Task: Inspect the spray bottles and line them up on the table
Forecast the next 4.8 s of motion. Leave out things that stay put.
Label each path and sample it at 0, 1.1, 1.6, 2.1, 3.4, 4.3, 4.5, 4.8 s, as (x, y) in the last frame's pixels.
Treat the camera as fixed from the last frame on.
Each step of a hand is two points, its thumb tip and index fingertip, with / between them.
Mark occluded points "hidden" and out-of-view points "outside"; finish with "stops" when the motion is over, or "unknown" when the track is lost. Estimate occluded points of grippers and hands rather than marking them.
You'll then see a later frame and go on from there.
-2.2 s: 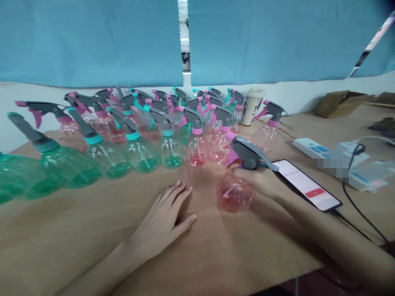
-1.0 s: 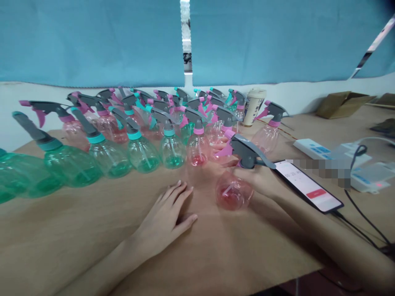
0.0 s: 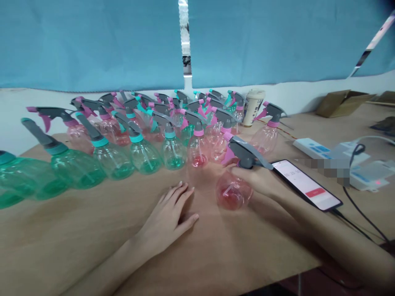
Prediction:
pink spray bottle with grey head: (237, 180) (239, 182) (254, 183) (268, 186) (251, 139) (253, 136) stops
pink spray bottle with grey head: (267, 135) (267, 135) (267, 135) (267, 135) (267, 135) (267, 135) (279, 136) (298, 138)
left hand: (196, 216)/(193, 191) (195, 215)/(194, 189) (220, 212)/(214, 184) (260, 215)/(248, 179) (235, 192)/(235, 178) (236, 192)/(236, 179) (235, 191)/(237, 179) (239, 192)/(240, 179)
right hand: (232, 170)/(230, 167) (232, 170)/(233, 166) (242, 170)/(239, 163) (251, 181)/(247, 166) (248, 139)/(252, 136) (259, 140)/(261, 133) unknown

